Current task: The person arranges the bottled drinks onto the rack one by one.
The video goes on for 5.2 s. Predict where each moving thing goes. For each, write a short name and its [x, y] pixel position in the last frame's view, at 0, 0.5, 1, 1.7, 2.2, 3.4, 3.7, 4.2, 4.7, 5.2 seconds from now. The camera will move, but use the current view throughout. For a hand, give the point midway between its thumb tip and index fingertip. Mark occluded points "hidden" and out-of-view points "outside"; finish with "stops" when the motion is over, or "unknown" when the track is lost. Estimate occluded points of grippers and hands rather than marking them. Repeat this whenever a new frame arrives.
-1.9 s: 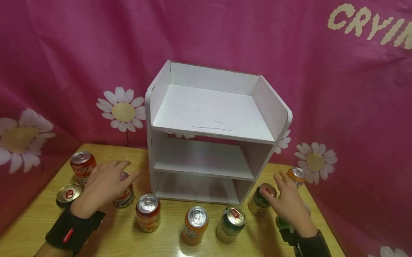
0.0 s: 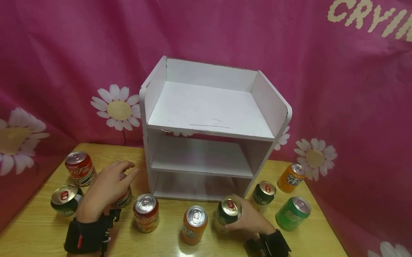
green and white kvass can: [227, 214] [232, 205] [239, 192] [234, 146] [226, 117] [216, 100] [209, 98] [198, 97] [189, 95] [181, 94]
right hand: [225, 210] [228, 199] [233, 185] [230, 138] [222, 108] [211, 108] [205, 107] [196, 107] [188, 106] [180, 104]

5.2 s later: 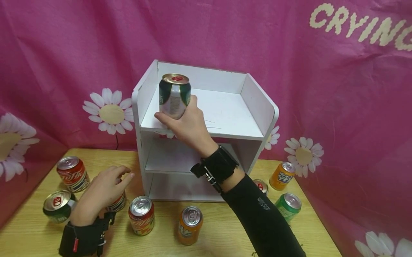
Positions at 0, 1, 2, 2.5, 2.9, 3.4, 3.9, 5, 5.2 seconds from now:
green and white kvass can: [174, 97] [163, 93] stops
right hand: [174, 108] [162, 105] stops

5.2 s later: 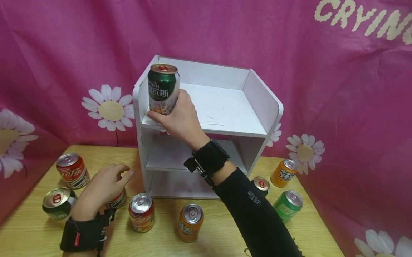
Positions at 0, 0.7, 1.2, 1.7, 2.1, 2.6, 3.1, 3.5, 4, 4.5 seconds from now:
left hand: [139, 169] [139, 169] [139, 169] [139, 169] [139, 170] [141, 172] [150, 180] [154, 194] [155, 201] [156, 200]
right hand: [164, 104] [164, 103] [164, 104] [164, 104] [166, 103] [185, 110] [214, 159] [221, 193] [216, 195] [214, 196]

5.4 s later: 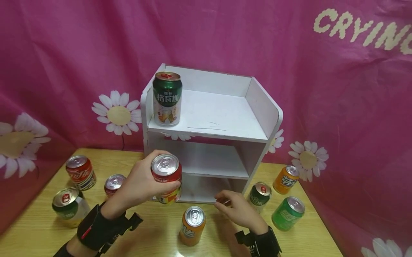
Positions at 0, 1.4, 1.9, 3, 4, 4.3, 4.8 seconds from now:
red Coca-Cola can with yellow pattern: [167, 178] [210, 114] [209, 109] [207, 104] stops
left hand: [179, 167] [221, 99] [218, 91] [209, 102] stops

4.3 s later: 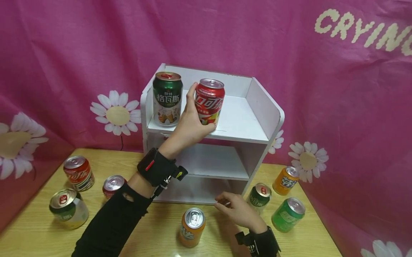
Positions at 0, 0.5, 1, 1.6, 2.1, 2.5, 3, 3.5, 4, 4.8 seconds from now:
left hand: [209, 105] [208, 105] [208, 105] [207, 104] [208, 103] [209, 103] [207, 105] [200, 125] [181, 168] [136, 174]

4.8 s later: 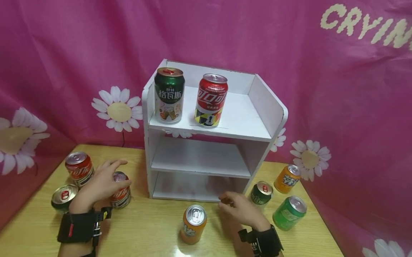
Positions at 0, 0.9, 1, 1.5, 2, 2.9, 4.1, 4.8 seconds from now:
red Coca-Cola can: [120, 191] [125, 184] [126, 184] [127, 182] [127, 182] [128, 169] [154, 173] [233, 147]
left hand: [137, 171] [136, 174] [136, 173] [138, 170] [137, 173] [138, 159] [174, 158] [243, 136]

